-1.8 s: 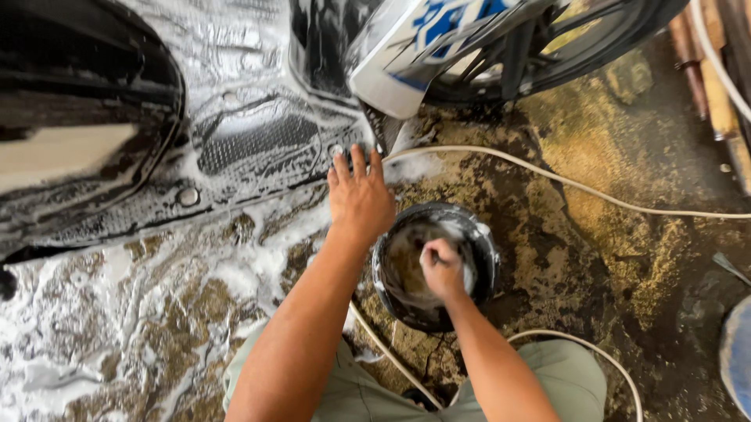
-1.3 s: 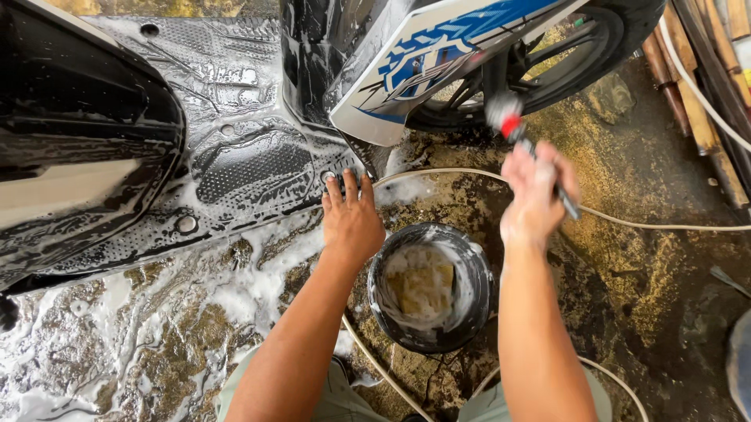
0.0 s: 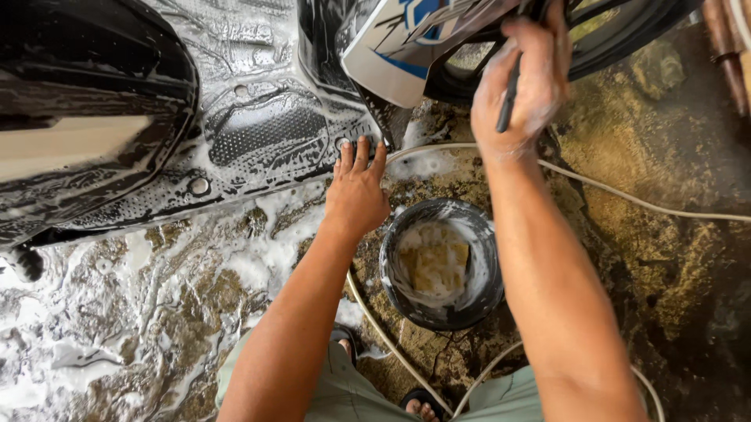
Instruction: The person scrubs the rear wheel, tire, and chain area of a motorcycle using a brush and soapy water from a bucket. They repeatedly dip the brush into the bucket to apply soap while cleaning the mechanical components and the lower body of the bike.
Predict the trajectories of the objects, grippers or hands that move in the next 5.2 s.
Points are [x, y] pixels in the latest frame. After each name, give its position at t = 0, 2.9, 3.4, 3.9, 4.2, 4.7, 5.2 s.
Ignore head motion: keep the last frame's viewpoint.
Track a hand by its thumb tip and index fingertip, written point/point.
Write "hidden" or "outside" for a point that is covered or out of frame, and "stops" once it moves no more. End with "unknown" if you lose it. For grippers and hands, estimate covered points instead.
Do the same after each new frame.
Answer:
black-handled brush with red collar: [515, 70] hidden hidden hidden [506, 103] [577, 101] [510, 94]

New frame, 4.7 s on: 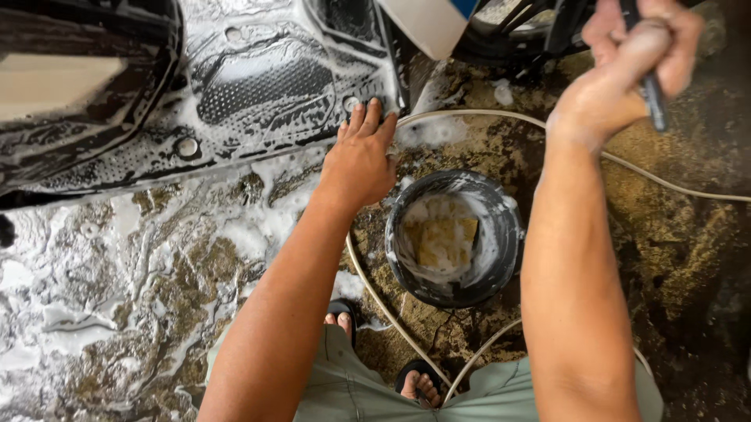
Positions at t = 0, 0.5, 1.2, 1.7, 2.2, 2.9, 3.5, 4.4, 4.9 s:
black-handled brush with red collar: [642, 59] [564, 46] [628, 37] [642, 35] [609, 58] [574, 73] [572, 86] [585, 71] [567, 92]
right hand: [649, 33]/[638, 15] [577, 41]/[571, 21] [616, 42]/[608, 33] [646, 45]/[645, 22] [612, 57]/[605, 43] [594, 67]/[588, 52] [575, 85]/[578, 71] [595, 73]/[588, 64] [587, 84]/[577, 76]

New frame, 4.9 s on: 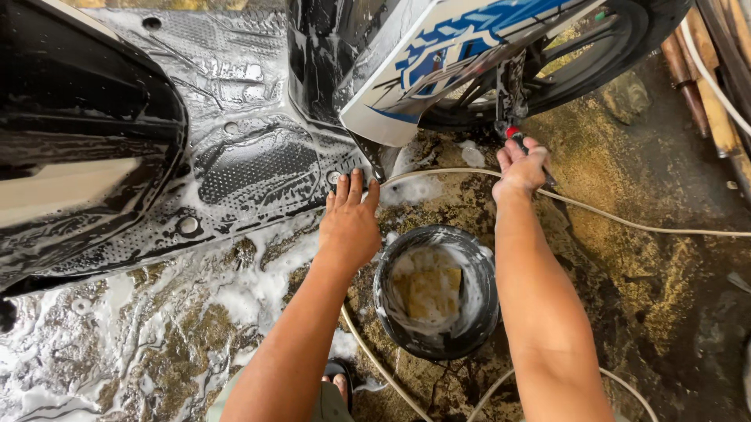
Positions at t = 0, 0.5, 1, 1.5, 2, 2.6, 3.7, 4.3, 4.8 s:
black-handled brush with red collar: [524, 152] [517, 130] [535, 119] [552, 123] [539, 139] [469, 271] [430, 269] [423, 305] [576, 149]
left hand: [367, 223]/[375, 183] [365, 224]/[377, 182] [365, 221]/[376, 184] [367, 222]/[377, 183] [378, 219]/[376, 184] [391, 220]/[372, 179] [377, 215]/[364, 177] [382, 214]/[364, 175] [374, 226]/[352, 182]
right hand: [540, 146]/[531, 139] [532, 142]/[527, 131] [548, 116]/[532, 103] [558, 128]/[552, 118] [538, 139]/[531, 133] [467, 273]/[466, 269] [422, 269]/[426, 275] [413, 310]/[411, 306] [569, 150]/[563, 145]

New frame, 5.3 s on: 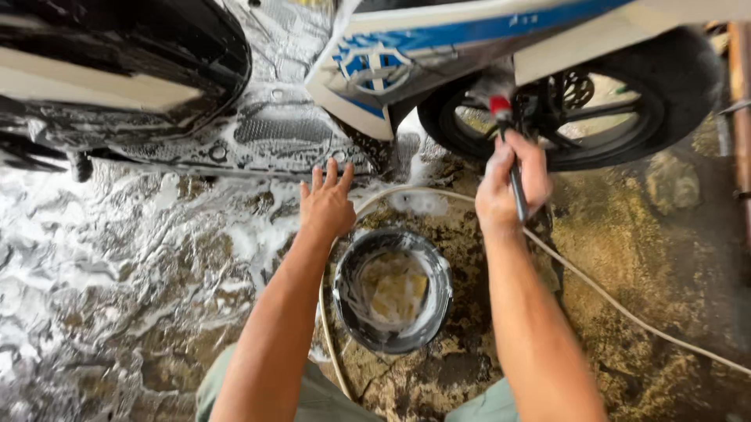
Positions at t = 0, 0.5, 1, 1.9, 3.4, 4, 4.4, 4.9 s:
black-handled brush with red collar: [508, 143] [543, 156] [556, 157] [558, 145] [571, 126] [589, 147] [575, 131] [579, 157]
left hand: [349, 202]/[349, 163] [349, 200]/[351, 162] [357, 199]/[353, 159] [371, 189]/[354, 158] stops
right hand: [514, 142]/[513, 134] [546, 155]/[542, 150] [556, 156]/[553, 151] [559, 138]/[553, 135] [574, 118]/[569, 113] [590, 141]/[584, 137] [586, 129]/[582, 123] [581, 157]/[583, 152]

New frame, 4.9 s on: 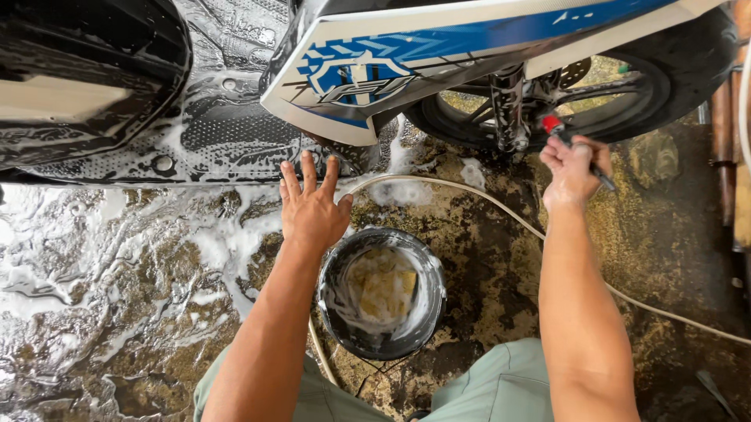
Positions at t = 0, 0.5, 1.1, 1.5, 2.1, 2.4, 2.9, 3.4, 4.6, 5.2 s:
black-handled brush with red collar: [571, 145] [566, 147] [552, 134] [565, 133] [559, 134] [578, 130] [601, 133] [628, 79] [507, 249] [391, 300]
right hand: [574, 145]/[576, 139] [568, 140]/[566, 130] [543, 124]/[537, 119] [574, 137]/[575, 131] [566, 124]/[559, 122] [588, 128]/[585, 120] [602, 125]/[632, 101] [634, 59]/[676, 33] [506, 237]/[493, 233] [381, 305]/[381, 313]

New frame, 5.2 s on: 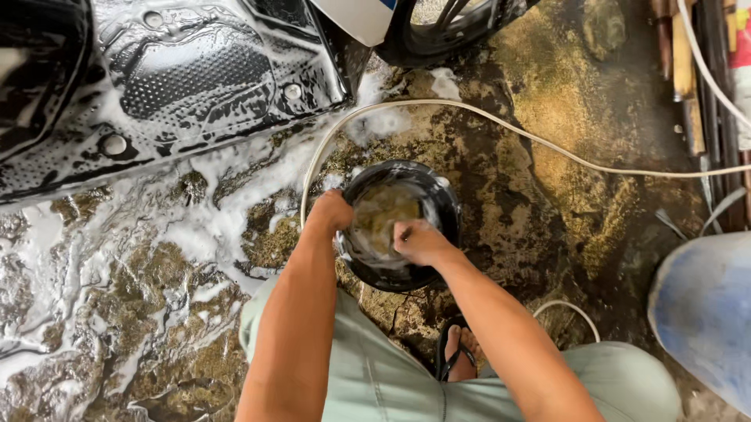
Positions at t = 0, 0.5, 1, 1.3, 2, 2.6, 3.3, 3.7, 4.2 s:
black-handled brush with red collar: [406, 234] [455, 188] [501, 149] [482, 158] [478, 145] [629, 23] outside outside outside
black bucket of soapy water: [398, 226] [434, 195] [500, 146] [527, 138] [508, 146] [522, 131] stops
left hand: [348, 207]/[345, 198] [383, 187]/[381, 182] [462, 161]/[444, 151] [486, 140]/[462, 129] [463, 147]/[446, 139] [519, 97]/[480, 78] [516, 96]/[469, 82] [527, 92]/[483, 78] [514, 89]/[469, 73]
right hand: [398, 242]/[399, 250] [440, 197]/[443, 191] [495, 161]/[488, 156] [479, 174]/[477, 168] [471, 148]/[470, 149] [641, 18]/[627, 19] outside outside outside

